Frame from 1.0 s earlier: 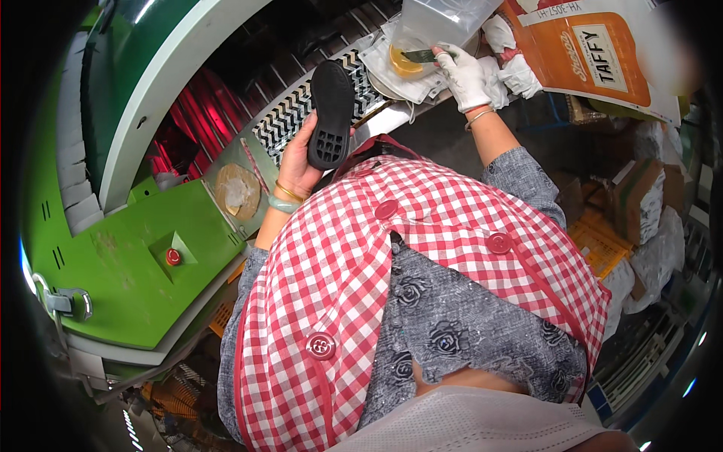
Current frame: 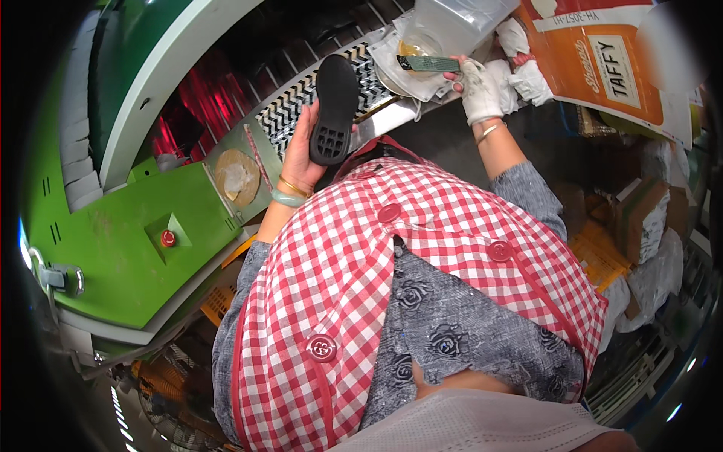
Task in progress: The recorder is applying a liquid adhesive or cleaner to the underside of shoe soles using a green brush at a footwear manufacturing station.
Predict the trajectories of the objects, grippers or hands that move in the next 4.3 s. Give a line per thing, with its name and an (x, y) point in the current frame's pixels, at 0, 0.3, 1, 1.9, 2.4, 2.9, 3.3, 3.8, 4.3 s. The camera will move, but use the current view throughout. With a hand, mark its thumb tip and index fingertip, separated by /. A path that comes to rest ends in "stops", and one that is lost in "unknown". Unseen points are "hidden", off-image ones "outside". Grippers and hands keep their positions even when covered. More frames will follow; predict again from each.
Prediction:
black shoe sole: (334, 110) (336, 81) (343, 50) (366, 78) (378, 120) (356, 123) (313, 77) (319, 103) (307, 91)
green brush: (429, 63) (390, 52) (375, 66) (364, 102) (339, 106) (388, 111) (424, 48) (421, 51) (377, 63)
left hand: (303, 106)/(334, 97) (278, 87)/(331, 67) (277, 59)/(333, 40) (308, 54)/(369, 63) (334, 64)/(375, 84) (341, 69)/(376, 107) (323, 95)/(324, 71) (341, 115)/(325, 88) (346, 85)/(309, 54)
right hand: (463, 57)/(452, 57) (448, 33)/(426, 34) (426, 47)/(403, 48) (396, 63)/(382, 72) (336, 66)/(341, 79) (406, 68)/(403, 76) (444, 37)/(438, 34) (435, 46)/(434, 43) (435, 43)/(407, 47)

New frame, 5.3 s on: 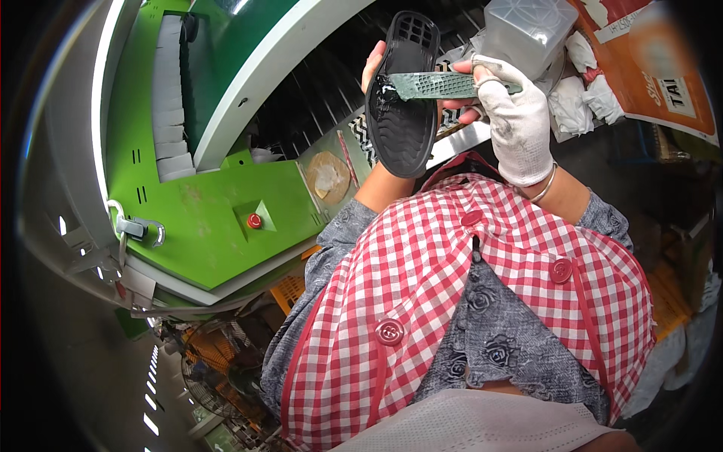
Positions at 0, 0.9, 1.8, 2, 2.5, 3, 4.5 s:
black shoe sole: (404, 93) (417, 87) (456, 117) (464, 124) (465, 126) (446, 102) (429, 71)
green brush: (436, 86) (449, 88) (440, 90) (435, 84) (454, 92) (499, 75) (475, 72)
left hand: (441, 82)/(388, 49) (450, 89)/(391, 48) (495, 138)/(489, 102) (483, 169)/(489, 138) (467, 167)/(486, 127) (455, 126)/(468, 106) (393, 78)/(441, 82)
right hand: (481, 70)/(459, 65) (493, 63)/(470, 69) (465, 49)/(449, 55) (452, 35)/(440, 51) (460, 44)/(455, 62) (517, 41)/(502, 56) (515, 52)/(495, 55)

